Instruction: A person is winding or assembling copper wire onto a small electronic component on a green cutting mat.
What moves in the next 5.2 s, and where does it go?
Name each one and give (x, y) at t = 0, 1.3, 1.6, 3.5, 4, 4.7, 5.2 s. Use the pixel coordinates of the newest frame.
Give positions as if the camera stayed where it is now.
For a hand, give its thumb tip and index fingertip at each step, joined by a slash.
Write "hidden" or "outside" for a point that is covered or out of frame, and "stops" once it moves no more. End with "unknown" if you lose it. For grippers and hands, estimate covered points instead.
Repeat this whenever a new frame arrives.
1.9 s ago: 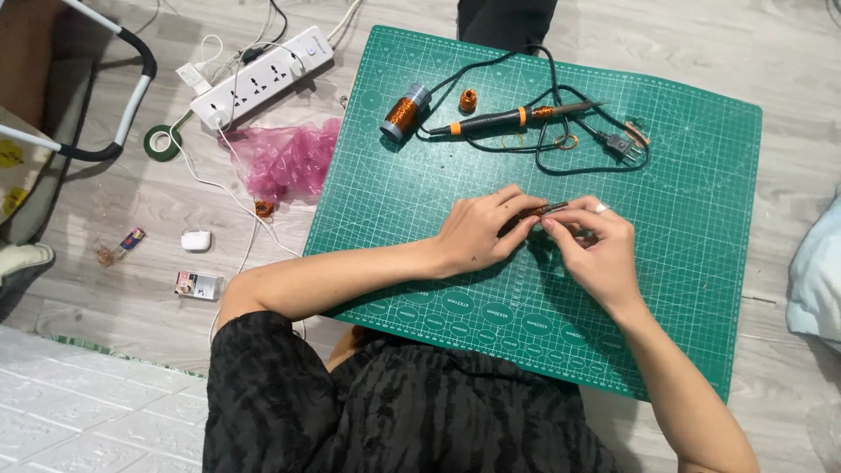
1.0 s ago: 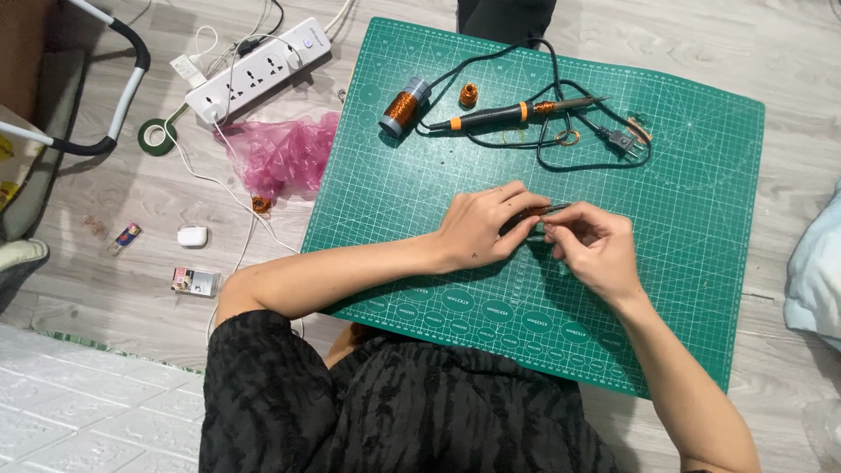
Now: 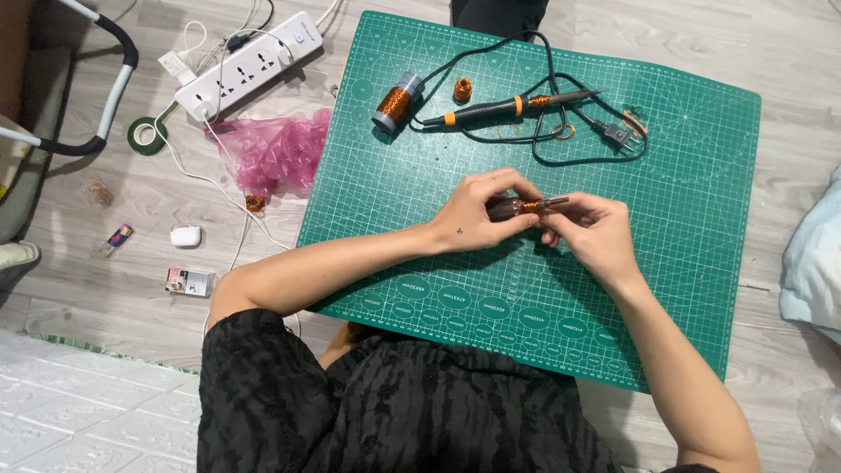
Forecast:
left hand: (536, 218)/(540, 198) (531, 212)/(532, 196) (534, 218)/(534, 206) (533, 228)/(531, 217) (535, 226)/(533, 215) (535, 212)/(535, 208) (531, 203)/(529, 197)

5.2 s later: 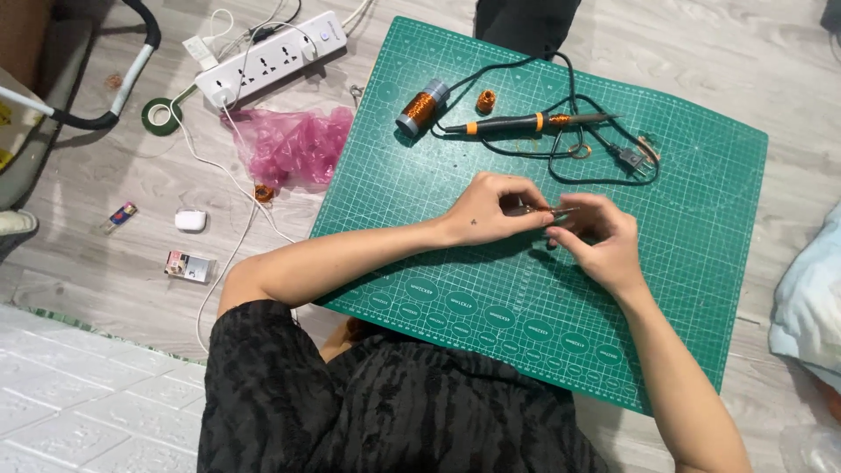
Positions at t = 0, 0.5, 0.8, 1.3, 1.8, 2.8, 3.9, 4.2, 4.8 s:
left hand: (547, 216)/(545, 210) (549, 220)/(547, 212) (548, 214)/(546, 209) (550, 212)/(557, 202) (550, 221)/(556, 211) (550, 212)/(556, 204) (543, 235)/(551, 212) stops
right hand: (552, 227)/(562, 198) (561, 224)/(561, 216) (560, 222)/(560, 217) (557, 220)/(551, 220) (560, 223)/(557, 222) (553, 224)/(555, 221) (555, 231)/(558, 221) (553, 229)/(559, 209) (551, 230)/(559, 214)

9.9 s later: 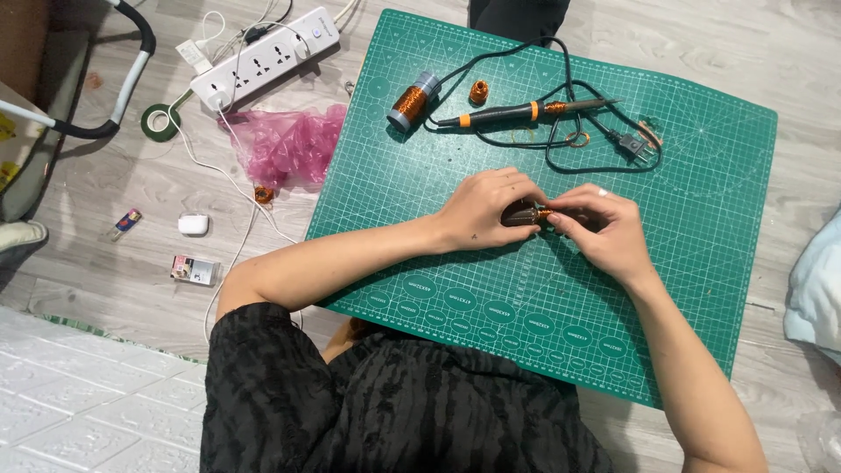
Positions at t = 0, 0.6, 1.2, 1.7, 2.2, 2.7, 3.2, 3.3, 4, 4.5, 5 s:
small dark-handled screwdriver wound with copper wire: (534, 215) (534, 214) (534, 212) (532, 208) (534, 204) (530, 197) (530, 197) (530, 196) (529, 198) (529, 196) (526, 191)
left hand: (538, 227)/(542, 201) (540, 227)/(541, 202) (542, 222)/(547, 198) (540, 218)/(548, 198) (541, 217)/(546, 197) (538, 208)/(541, 189) (524, 210)/(546, 169) (524, 208)/(548, 157) (528, 210)/(535, 188) (530, 208)/(531, 189) (529, 199)/(529, 182)
right hand: (552, 217)/(551, 205) (554, 215)/(553, 207) (553, 200)/(556, 202) (557, 200)/(558, 202) (557, 198)/(556, 201) (556, 202)/(545, 194) (552, 209)/(544, 189) (552, 210)/(544, 186) (549, 209)/(545, 206) stops

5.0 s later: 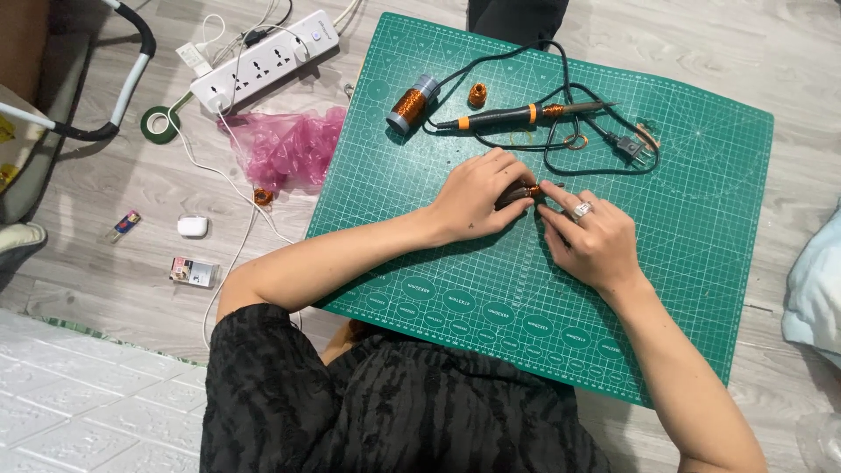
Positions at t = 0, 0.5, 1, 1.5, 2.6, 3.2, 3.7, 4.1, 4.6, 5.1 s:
small dark-handled screwdriver wound with copper wire: (526, 192) (526, 192) (526, 194) (526, 194) (528, 192) (532, 201) (533, 206) (532, 209) (532, 194) (518, 172)
left hand: (528, 200)/(528, 183) (529, 200)/(528, 183) (528, 205)/(529, 184) (526, 206)/(529, 183) (525, 203)/(545, 180) (538, 214)/(559, 190) (539, 221)/(556, 196) (537, 222)/(550, 202) (529, 209)/(544, 189) (523, 183)/(534, 164)
right hand: (551, 210)/(546, 210) (553, 211)/(547, 210) (548, 211)/(539, 205) (563, 200)/(556, 196) (553, 209)/(548, 183) (557, 206)/(566, 201) (550, 213)/(587, 171) (566, 204)/(565, 201) (606, 186)/(608, 183) (610, 195)/(610, 190)

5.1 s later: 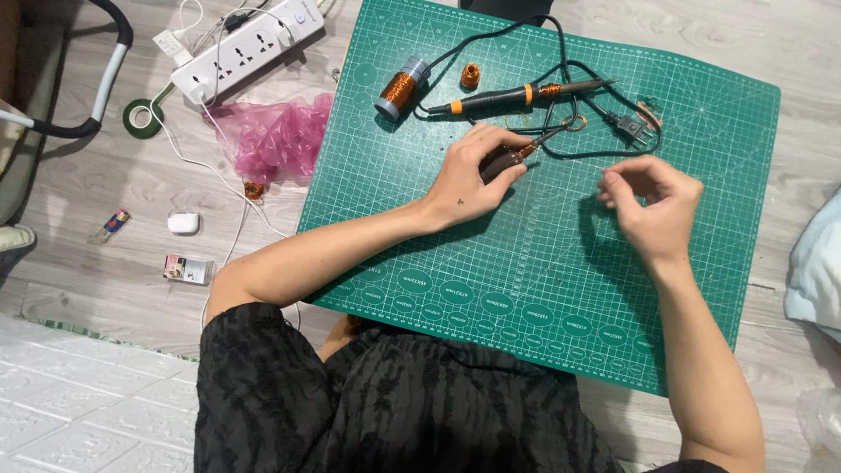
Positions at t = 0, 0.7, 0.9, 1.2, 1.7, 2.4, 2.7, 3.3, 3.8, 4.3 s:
right hand: (609, 178)/(608, 173) (623, 168)/(627, 154) (630, 161)/(633, 146) (635, 164)/(625, 148) (583, 181)/(590, 157) (610, 175)/(604, 162) (617, 167)/(614, 158) (619, 165)/(622, 158) (622, 169)/(621, 159) (618, 170)/(624, 166)

